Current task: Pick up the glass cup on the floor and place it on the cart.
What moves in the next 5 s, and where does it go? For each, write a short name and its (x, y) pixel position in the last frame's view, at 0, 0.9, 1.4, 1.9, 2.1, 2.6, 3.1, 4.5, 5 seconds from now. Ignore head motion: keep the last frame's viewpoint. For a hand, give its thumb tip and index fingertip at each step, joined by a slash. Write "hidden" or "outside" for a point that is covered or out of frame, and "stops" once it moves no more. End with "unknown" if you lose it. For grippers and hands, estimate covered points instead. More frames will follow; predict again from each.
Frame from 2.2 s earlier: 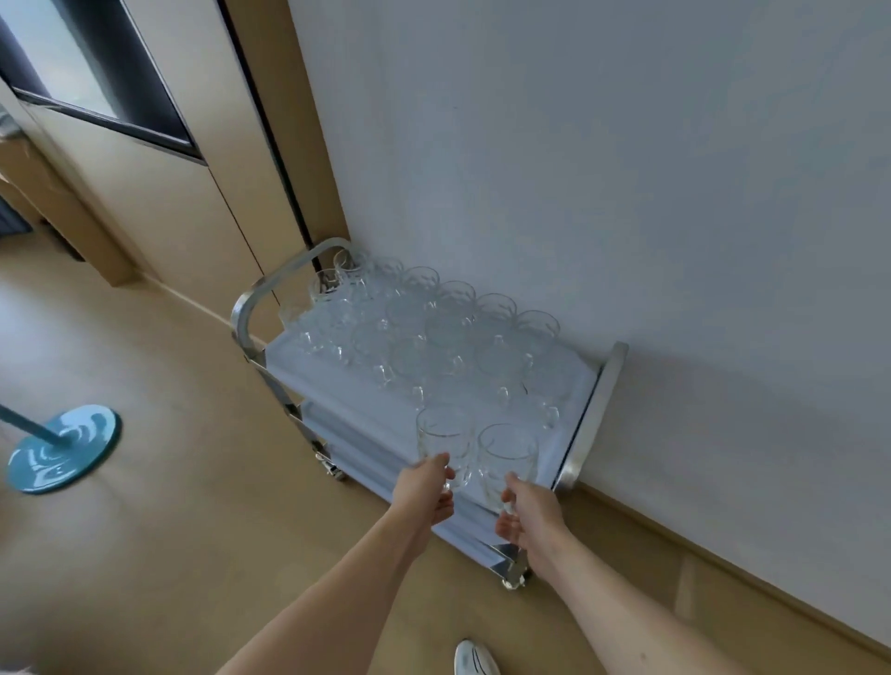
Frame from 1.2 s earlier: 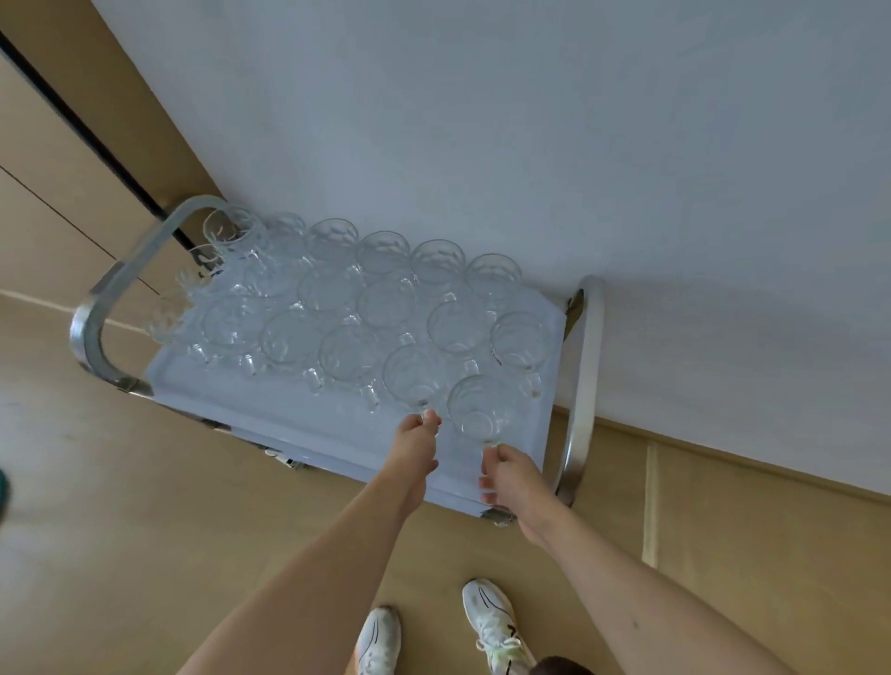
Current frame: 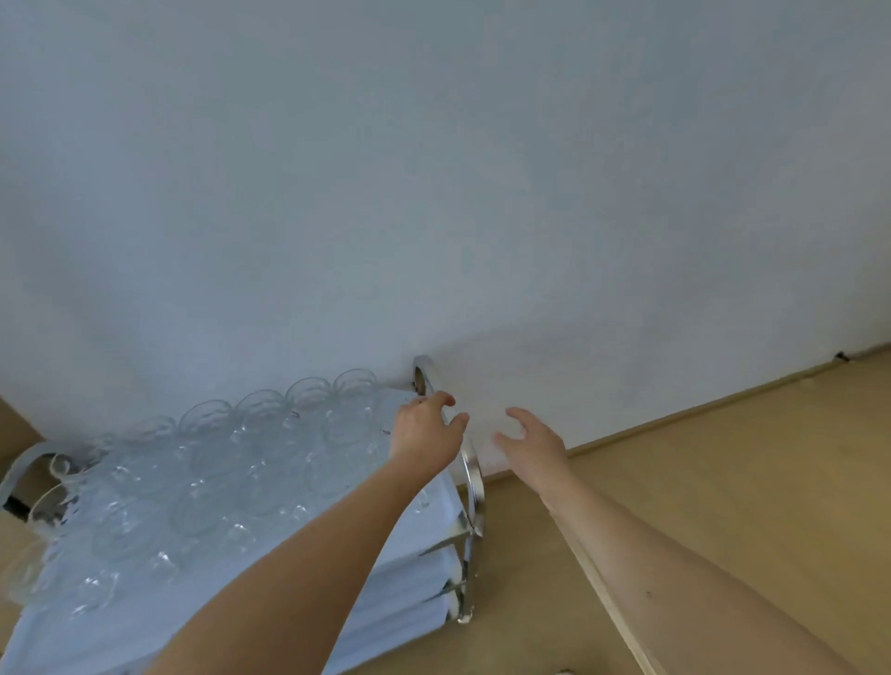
left hand: (463, 409)/(451, 399) outside outside outside outside outside outside outside outside
right hand: (497, 429)/(507, 406) outside outside outside outside outside outside outside outside

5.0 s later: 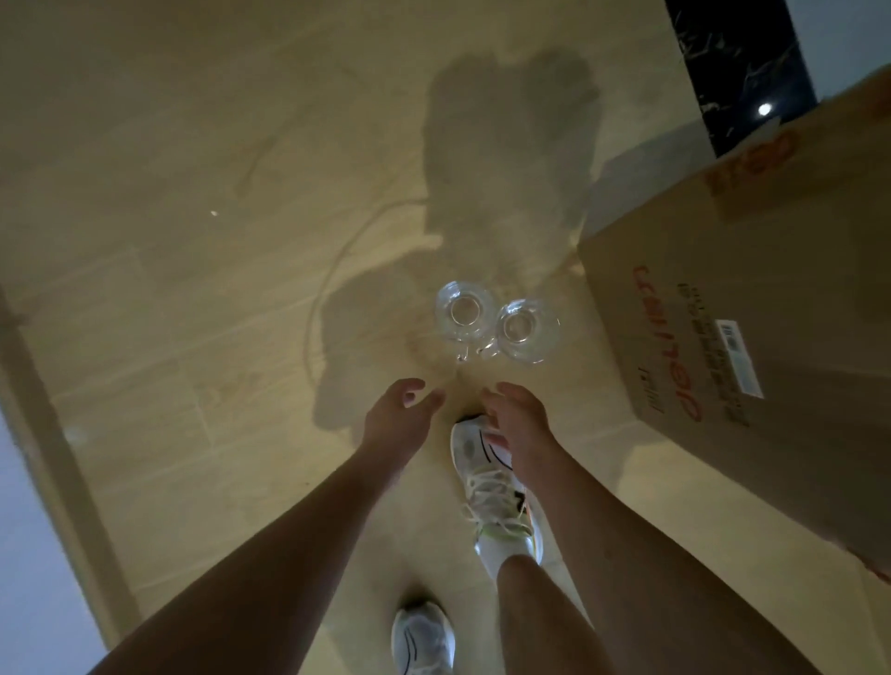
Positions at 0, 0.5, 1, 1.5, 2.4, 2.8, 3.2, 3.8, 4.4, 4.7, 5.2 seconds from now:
clear glass mug: (465, 312) (464, 312) (416, 352) hidden hidden hidden hidden hidden hidden hidden hidden
clear glass mug: (528, 328) (528, 329) (540, 363) hidden hidden hidden hidden hidden hidden hidden hidden
left hand: (443, 388)/(428, 383) (469, 348)/(467, 348) (417, 373)/(421, 403) unknown
right hand: (480, 395)/(490, 384) (482, 344)/(474, 343) (503, 381)/(511, 397) unknown

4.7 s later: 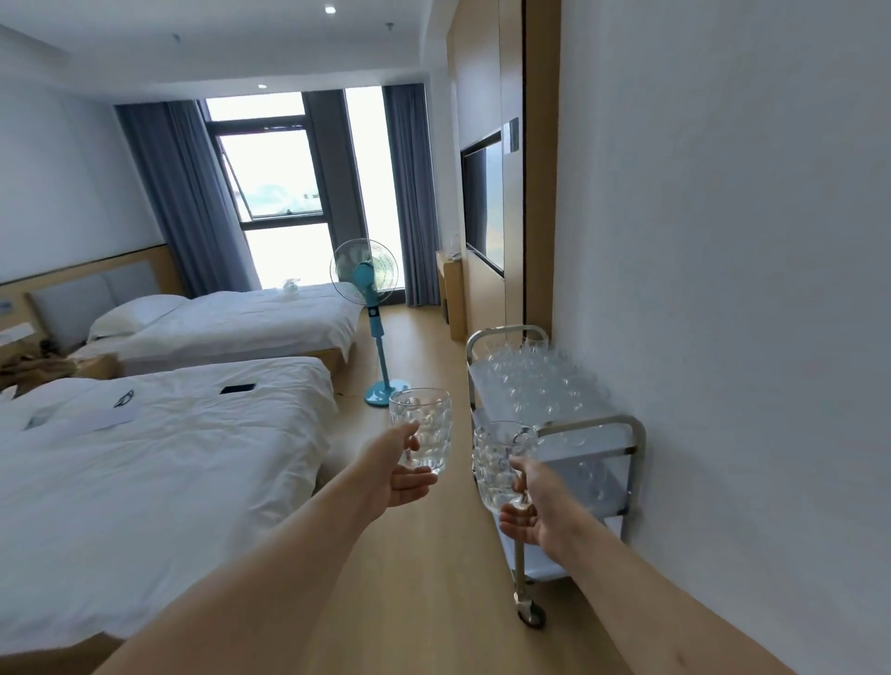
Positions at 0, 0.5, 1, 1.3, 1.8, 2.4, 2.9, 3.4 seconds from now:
clear glass mug: (422, 429) (397, 371) (402, 350) (420, 342) (449, 342) (468, 345) (475, 352) (476, 352)
clear glass mug: (504, 463) (450, 393) (438, 368) (450, 359) (473, 357) (476, 354) (483, 360) (484, 363)
left hand: (419, 426)/(420, 449) (397, 367)/(400, 384) (403, 344)/(405, 359) (421, 336)/(423, 350) (448, 337)/(449, 349) (465, 348)/(464, 355) (470, 359)/(470, 364) (475, 356)/(469, 362)
right hand: (509, 463)/(511, 490) (453, 393)/(452, 409) (441, 368)/(439, 377) (455, 361)/(450, 366) (472, 358)/(471, 363) (471, 360)/(467, 363) (476, 367)/(469, 368) (478, 369)/(473, 370)

